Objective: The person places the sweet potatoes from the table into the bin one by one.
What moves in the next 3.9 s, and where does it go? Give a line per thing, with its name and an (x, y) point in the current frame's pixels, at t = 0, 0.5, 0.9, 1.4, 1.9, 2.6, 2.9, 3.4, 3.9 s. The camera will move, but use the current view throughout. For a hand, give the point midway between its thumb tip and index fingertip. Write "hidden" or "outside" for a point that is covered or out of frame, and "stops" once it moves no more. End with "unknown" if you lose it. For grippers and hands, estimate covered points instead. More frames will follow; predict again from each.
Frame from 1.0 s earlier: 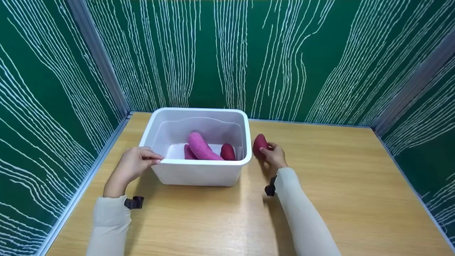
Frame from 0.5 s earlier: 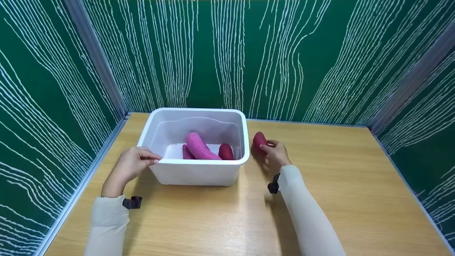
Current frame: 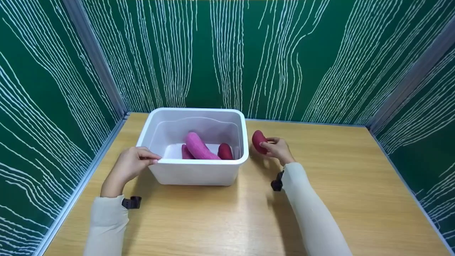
dark red sweet potato: (259, 142) (260, 139) (261, 137) (261, 134) (262, 132) (259, 129) (258, 127) (255, 126) (249, 124)
right hand: (273, 140) (273, 137) (274, 135) (274, 133) (275, 130) (272, 127) (271, 126) (268, 124) (263, 122)

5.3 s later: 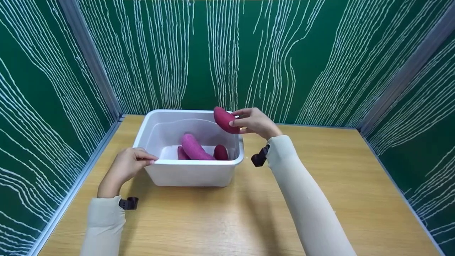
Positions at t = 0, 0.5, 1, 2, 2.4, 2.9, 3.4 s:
dark red sweet potato: (226, 120) (221, 122) (219, 122) (214, 144) stops
right hand: (239, 119) (234, 121) (231, 122) (230, 122) (231, 123) stops

